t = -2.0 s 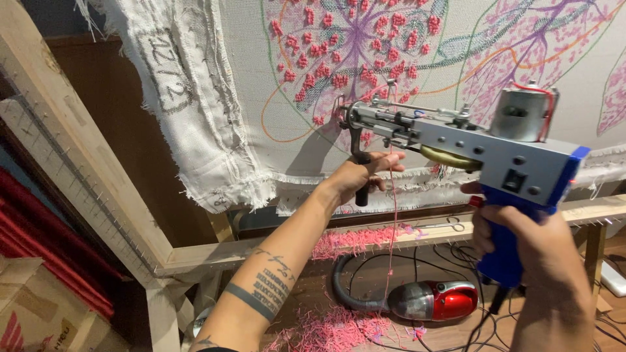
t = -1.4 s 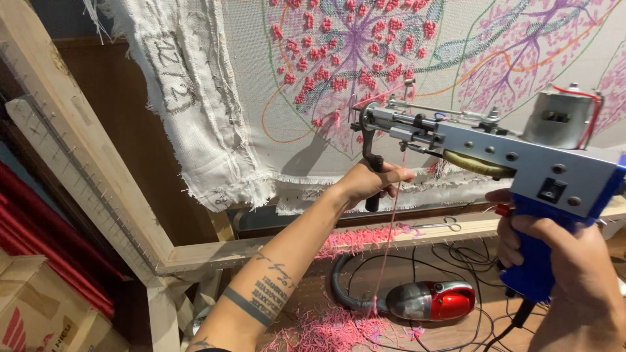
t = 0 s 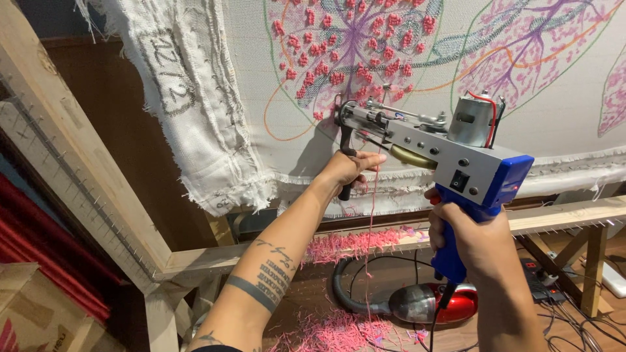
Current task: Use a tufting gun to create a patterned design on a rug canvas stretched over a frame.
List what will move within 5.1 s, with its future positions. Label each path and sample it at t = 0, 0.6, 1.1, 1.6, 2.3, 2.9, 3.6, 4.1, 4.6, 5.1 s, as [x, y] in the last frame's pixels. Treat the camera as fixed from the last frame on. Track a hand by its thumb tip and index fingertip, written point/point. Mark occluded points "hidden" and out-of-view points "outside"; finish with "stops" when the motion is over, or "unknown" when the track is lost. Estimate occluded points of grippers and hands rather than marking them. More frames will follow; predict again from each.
blue and silver tufting gun: [450, 161] [471, 155] [550, 162] [602, 164] [564, 168] [509, 171] [471, 166] [431, 157] [425, 154] [505, 180]
left hand: [383, 159]/[381, 161] [388, 159]/[394, 145] [423, 160]/[428, 162] [336, 118]/[362, 134] [381, 158]/[402, 151] [405, 172]/[405, 171] [387, 172]/[387, 172] [332, 162]/[343, 163] [323, 156]/[338, 159] [370, 180]/[376, 177]
right hand: [441, 207]/[436, 195] [459, 204]/[450, 181] [547, 223]/[513, 191] [590, 232]/[555, 194] [553, 235]/[524, 201] [510, 232]/[485, 200] [472, 224]/[463, 196] [422, 207]/[419, 190] [413, 207]/[403, 182] [491, 243]/[473, 210]

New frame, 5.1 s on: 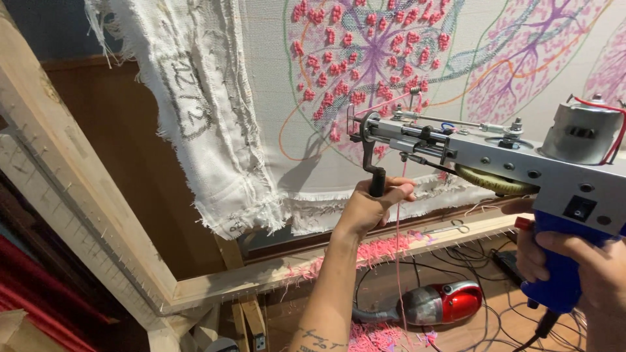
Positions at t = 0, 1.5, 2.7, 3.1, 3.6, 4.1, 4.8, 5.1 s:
blue and silver tufting gun: [548, 181] [452, 162] [574, 163] [625, 151] [610, 164] [555, 168] [515, 164] [467, 166]
left hand: [407, 187]/[410, 185] [345, 164]/[357, 177] [411, 160]/[420, 166] [437, 139]/[440, 157] [430, 162]/[432, 160] [415, 192]/[416, 189] [402, 182]/[401, 187] [388, 176]/[382, 181]
right hand: [541, 240]/[514, 210] [446, 216]/[443, 200] [568, 233]/[535, 199] outside/[583, 189] [607, 241]/[559, 204] [564, 241]/[524, 211] [518, 224]/[501, 204] [463, 222]/[448, 202]

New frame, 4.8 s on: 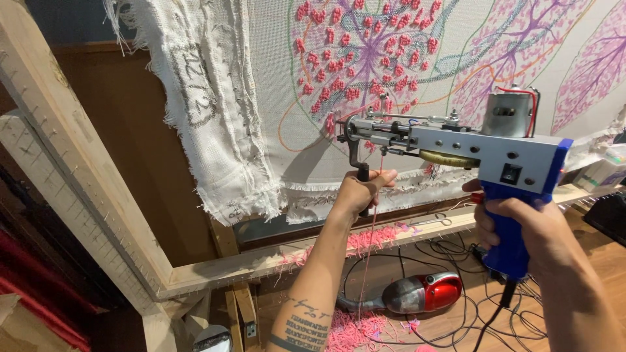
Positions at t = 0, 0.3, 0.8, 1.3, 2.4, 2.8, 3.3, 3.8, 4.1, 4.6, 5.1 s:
blue and silver tufting gun: [491, 156] [450, 158] [436, 154] [451, 145] [537, 168] [537, 174] [519, 177] [516, 176] [510, 176] [502, 175] [501, 167]
left hand: [393, 174]/[391, 179] [380, 168]/[374, 174] [370, 160]/[363, 161] [378, 157]/[376, 150] [338, 124]/[325, 134] [332, 124]/[331, 135] [385, 176]/[387, 173] [404, 180]/[406, 173] [404, 190]/[403, 188] [405, 183]/[404, 177] [404, 176]/[403, 175]
right hand: [493, 206]/[479, 191] [447, 205]/[434, 189] [424, 199]/[418, 189] [444, 193]/[431, 178] [531, 224]/[502, 193] [531, 227]/[504, 199] [522, 231]/[496, 213] [524, 228]/[497, 204] [517, 230]/[487, 205] [498, 223]/[477, 206] [497, 224]/[479, 209]

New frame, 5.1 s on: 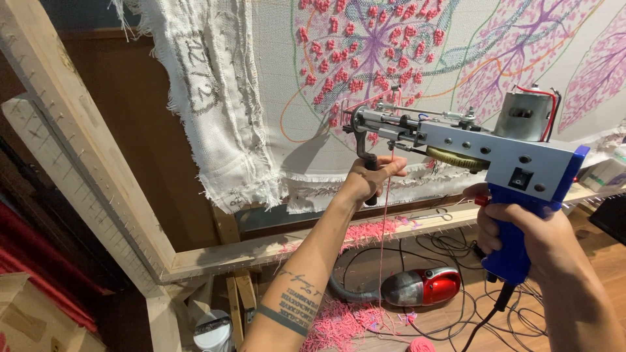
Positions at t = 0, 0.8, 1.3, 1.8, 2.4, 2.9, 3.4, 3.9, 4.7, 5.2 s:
blue and silver tufting gun: [499, 158] [440, 147] [445, 136] [502, 144] [554, 154] [529, 157] [507, 149] [482, 142] [450, 135] [505, 145]
left hand: [401, 166]/[401, 165] [383, 144]/[384, 142] [382, 141]/[381, 142] [399, 150]/[402, 152] [425, 158]/[428, 148] [417, 162]/[419, 161] [408, 169]/[405, 171] [400, 158]/[398, 160] [383, 141]/[381, 143] [401, 145]/[400, 145]
right hand: [491, 216]/[474, 200] [437, 192]/[429, 177] [435, 180]/[428, 170] [496, 196]/[475, 178] [546, 214]/[512, 187] [525, 212]/[502, 198] [512, 204]/[491, 193] [476, 193]/[459, 179] [438, 180]/[429, 171] [575, 178]/[551, 167]

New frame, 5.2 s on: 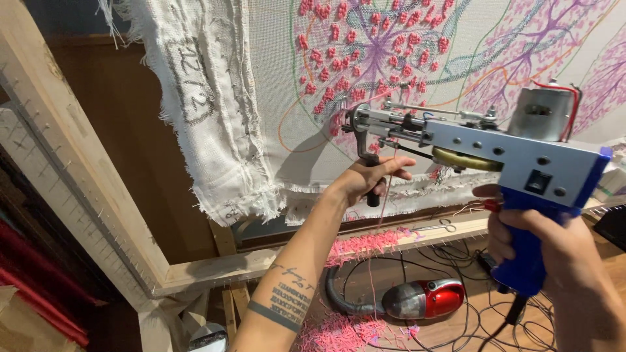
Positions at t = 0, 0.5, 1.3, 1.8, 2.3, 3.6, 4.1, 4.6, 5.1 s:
blue and silver tufting gun: [512, 160] [538, 168] [503, 164] [448, 163] [444, 156] [566, 168] [568, 172] [553, 186] [522, 190]
left hand: [404, 158]/[402, 158] [419, 170]/[421, 167] [408, 164]/[411, 168] [389, 151]/[390, 155] [373, 153]/[373, 159] [356, 128]/[332, 109] [339, 122]/[338, 117] [387, 175]/[372, 170] [403, 179]/[405, 181]
right hand: [588, 195]/[561, 184] [533, 227]/[501, 205] [499, 219]/[476, 204] [447, 211]/[435, 195] [428, 199]/[416, 190] [547, 225]/[513, 191] [550, 227]/[521, 195] [543, 238]/[514, 208] [517, 231]/[491, 219]

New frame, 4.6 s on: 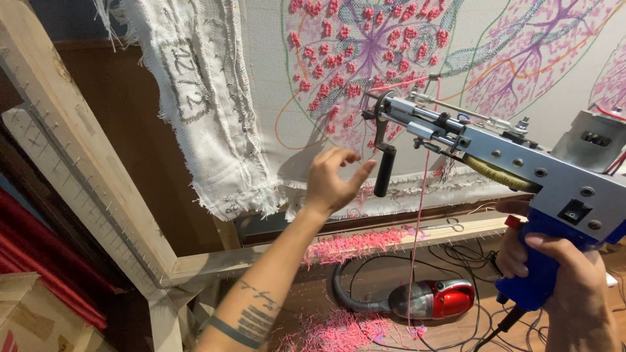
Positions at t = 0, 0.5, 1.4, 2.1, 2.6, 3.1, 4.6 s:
blue and silver tufting gun: [546, 181] [514, 184] [494, 187] [446, 156] [430, 147] [474, 140] [527, 165]
left hand: [371, 167]/[362, 163] [389, 172]/[394, 174] [381, 172]/[375, 165] [350, 150]/[353, 169] [334, 143]/[345, 147] [370, 155]/[373, 134] [392, 185]/[398, 190]
right hand: [531, 238]/[504, 204] [508, 229]/[483, 215] [469, 231]/[460, 216] [429, 200]/[429, 184] [413, 188]/[415, 178] [452, 195]/[451, 175] [512, 228]/[506, 206]

